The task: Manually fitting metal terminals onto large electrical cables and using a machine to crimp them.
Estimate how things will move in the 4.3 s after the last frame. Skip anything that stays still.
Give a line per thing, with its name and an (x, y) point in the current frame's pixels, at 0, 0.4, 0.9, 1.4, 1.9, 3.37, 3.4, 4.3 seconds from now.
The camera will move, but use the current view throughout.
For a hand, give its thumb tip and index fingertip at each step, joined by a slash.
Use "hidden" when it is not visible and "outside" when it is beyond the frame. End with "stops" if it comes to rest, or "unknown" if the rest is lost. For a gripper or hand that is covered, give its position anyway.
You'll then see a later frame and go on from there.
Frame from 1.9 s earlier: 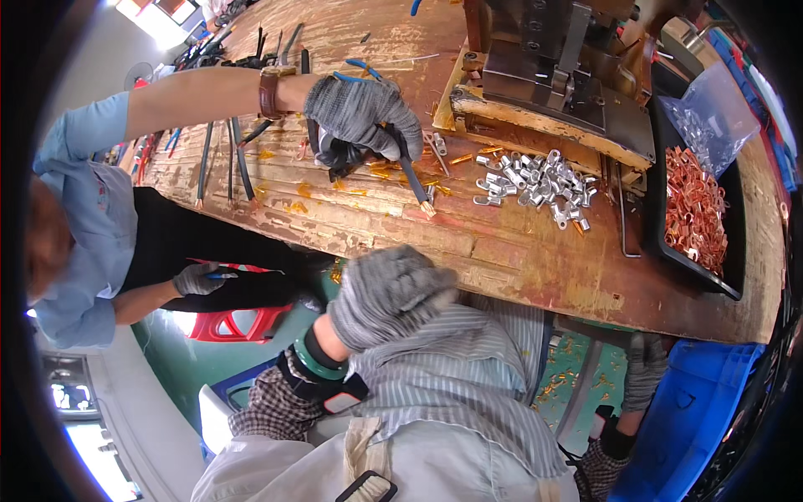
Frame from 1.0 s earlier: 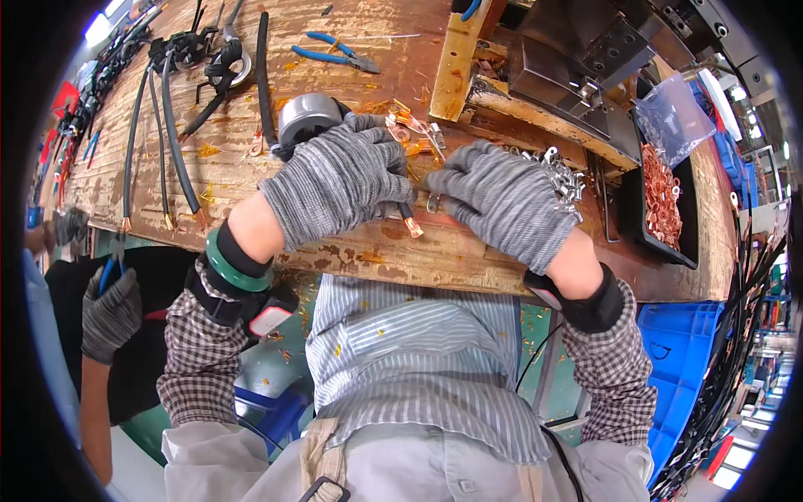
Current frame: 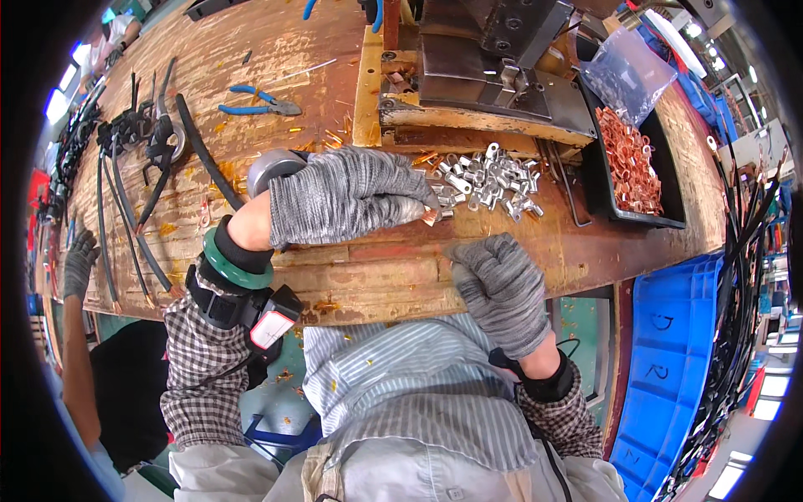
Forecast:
black cable assembly with silver ring core: (276, 171) (276, 175) (273, 178) (272, 180) (271, 181) (257, 178) (258, 179) (244, 175)
silver ring terminal: (450, 254) (454, 225) (438, 221) (441, 222) (442, 216) (436, 225) (436, 227) hidden
left hand: (409, 212)/(423, 203) (416, 222)/(421, 208) (416, 222)/(420, 208) (420, 224)/(428, 204) (424, 219)/(433, 196) (416, 202)/(418, 181) (414, 201)/(415, 180) (387, 165)/(393, 144)
right hand: (464, 270)/(460, 250) (470, 230)/(472, 210) (463, 226)/(459, 202) (464, 229)/(463, 207) (468, 221)/(465, 200) (461, 217)/(444, 212) (461, 214)/(441, 213) (423, 148)/(408, 168)

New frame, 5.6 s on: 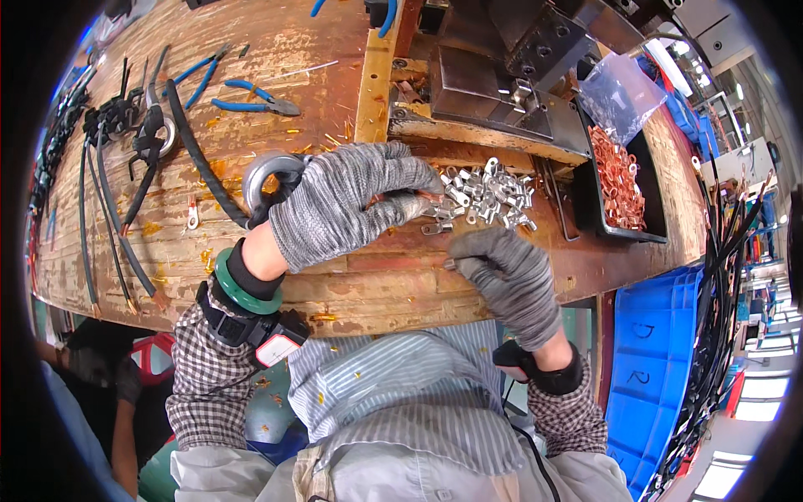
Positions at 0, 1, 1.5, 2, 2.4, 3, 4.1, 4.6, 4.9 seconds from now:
black cable assembly with silver ring core: (272, 179) (273, 178) (274, 179) (272, 180) (273, 181) (273, 181) (273, 181) (299, 201) (488, 204)
silver ring terminal: (450, 264) (448, 205) (444, 210) (445, 209) (448, 211) (444, 217) (426, 219) (421, 226) (590, 215)
left hand: (417, 206)/(426, 188) (414, 207)/(417, 190) (420, 216)/(426, 191) (411, 221)/(432, 197) (417, 222)/(433, 193) (418, 227)/(429, 195) (403, 227)/(414, 194) (299, 212)/(296, 178) (445, 185)/(414, 137)
right hand: (468, 264)/(459, 251) (459, 218)/(455, 191) (455, 219)/(454, 196) (458, 220)/(456, 202) (462, 222)/(457, 199) (456, 229)/(458, 212) (441, 235)/(440, 214) (439, 239)/(438, 222) (597, 227)/(594, 217)

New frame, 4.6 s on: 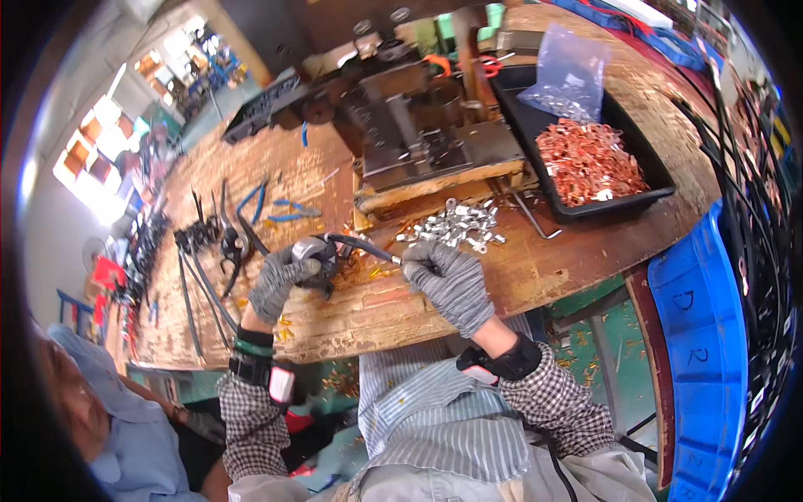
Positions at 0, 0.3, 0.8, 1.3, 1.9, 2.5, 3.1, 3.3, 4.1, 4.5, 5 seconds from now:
black cable assembly with silver ring core: (316, 260) (350, 230) (375, 223) (324, 196) (310, 190) (312, 181) (313, 181) (306, 188) (298, 201) (265, 252) (232, 313)
silver ring terminal: (398, 260) (486, 205) (513, 190) (446, 157) (418, 151) (419, 142) (419, 143) (415, 148) (422, 172) (406, 236) (318, 331)
left hand: (318, 266)/(321, 249) (330, 229)/(343, 209) (342, 204)/(353, 186) (301, 173)/(328, 181) (285, 175)/(320, 184) (285, 158)/(313, 174) (280, 162)/(306, 173) (280, 162)/(306, 174) (285, 182)/(309, 191) (269, 257)/(276, 239) (242, 320)/(216, 297)
right hand: (412, 265)/(411, 254) (504, 211)/(498, 204) (529, 196)/(524, 185) (470, 155)/(464, 149) (434, 146)/(431, 139) (430, 136)/(427, 133) (431, 134)/(429, 133) (445, 119)/(443, 122) (509, 153)/(501, 156) (408, 248)/(418, 249) (426, 313)/(430, 269)

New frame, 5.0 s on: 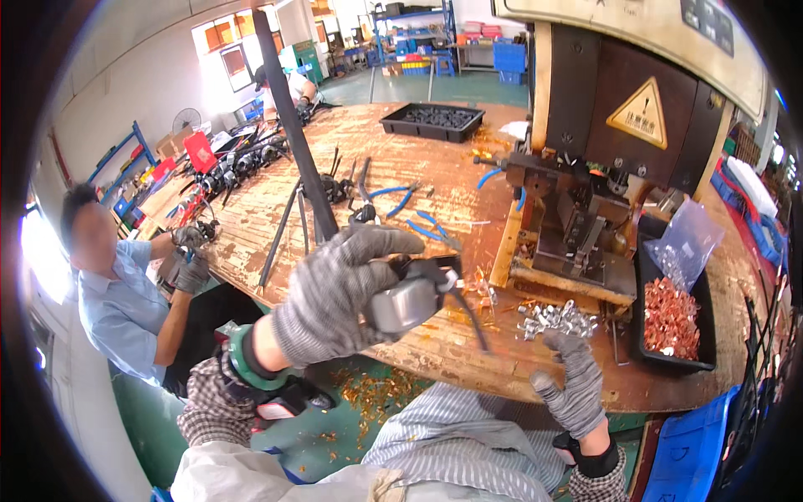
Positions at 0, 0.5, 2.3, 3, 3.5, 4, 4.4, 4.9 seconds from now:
black cable assembly with silver ring core: (408, 299) (405, 335) (359, 283) (365, 296) (386, 277) (420, 282) (430, 282) (430, 278)
copper ring terminal: hidden hidden hidden (471, 285) (521, 326) (575, 371) (572, 357) (570, 353)
left hand: (408, 309)/(406, 278) (382, 374)/(402, 354) (540, 398)/(542, 394) (539, 406)/(550, 407) (551, 399)/(572, 386) (539, 374)/(545, 366) (543, 367)/(545, 360) (544, 358)/(542, 355)
right hand: (531, 376)/(546, 345) (504, 377)/(514, 349) (629, 356)/(626, 374) (480, 305)/(478, 294) (571, 323)/(579, 312) (586, 382)/(585, 374) (587, 373)/(585, 354) (586, 375)/(585, 350)

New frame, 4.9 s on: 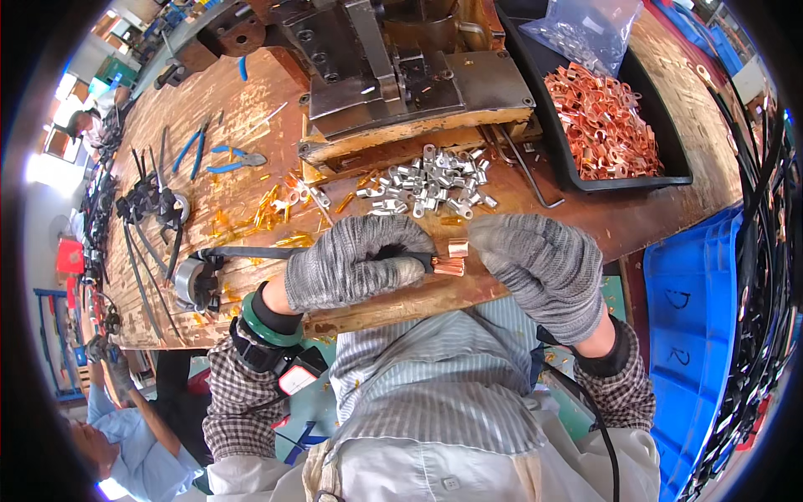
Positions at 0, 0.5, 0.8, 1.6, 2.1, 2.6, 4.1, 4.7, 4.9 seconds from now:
black cable assembly with silver ring core: (196, 281) (190, 282) (192, 280) (193, 268) (215, 275) (162, 265) (226, 166) (187, 239) (186, 251)
copper ring terminal: (459, 248) (462, 254) (459, 234) (470, 242) (492, 216) (397, 156) (397, 85) (411, 160) (413, 172)
left hand: (420, 273)/(421, 260) (420, 271)/(423, 248) (424, 270)/(433, 249) (433, 248)/(440, 230) (376, 239)/(365, 230) (297, 176)/(289, 172) (280, 142)/(273, 147) (324, 194)/(308, 175) (194, 232)/(164, 205)
right hand: (502, 269)/(480, 237) (480, 260)/(478, 242) (494, 244)/(484, 216) (490, 252)/(476, 229) (502, 214)/(498, 196) (417, 157)/(415, 151) (422, 67)/(411, 62) (429, 164)/(426, 157) (428, 177)/(423, 169)

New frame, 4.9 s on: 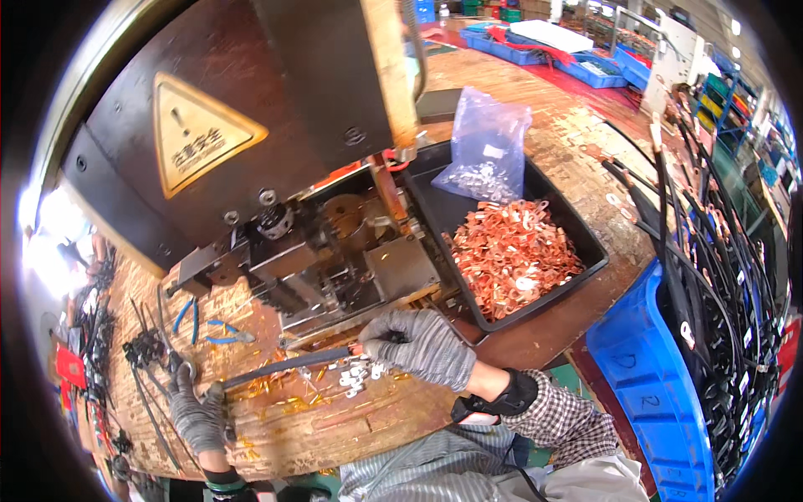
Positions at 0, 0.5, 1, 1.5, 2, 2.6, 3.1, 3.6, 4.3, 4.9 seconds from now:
black cable assembly with silver ring core: (213, 404) (182, 414) (142, 393) (148, 389) (143, 387) (131, 392) (136, 393) (192, 420) (701, 417) (760, 273)
copper ring terminal: (358, 349) (411, 319) (343, 303) (338, 286) (336, 280) (333, 276) (335, 275) outside hidden hidden
left hand: (209, 387)/(182, 364) (200, 414)/(175, 399) (144, 390)/(125, 381) (150, 386)/(132, 379) (144, 385)/(126, 377) (143, 385)/(125, 381) (147, 386)/(132, 379) (210, 361)/(214, 348) (341, 490)/(356, 420) (321, 434)/(328, 418)
right hand: (367, 352)/(364, 344) (420, 315)/(418, 313) (368, 293)/(357, 288) (353, 278)/(346, 272) (345, 270)/(339, 267) (355, 263)/(353, 259) (408, 268)/(399, 265) (316, 458)/(298, 405) (731, 388)/(730, 368) (740, 223)/(748, 217)

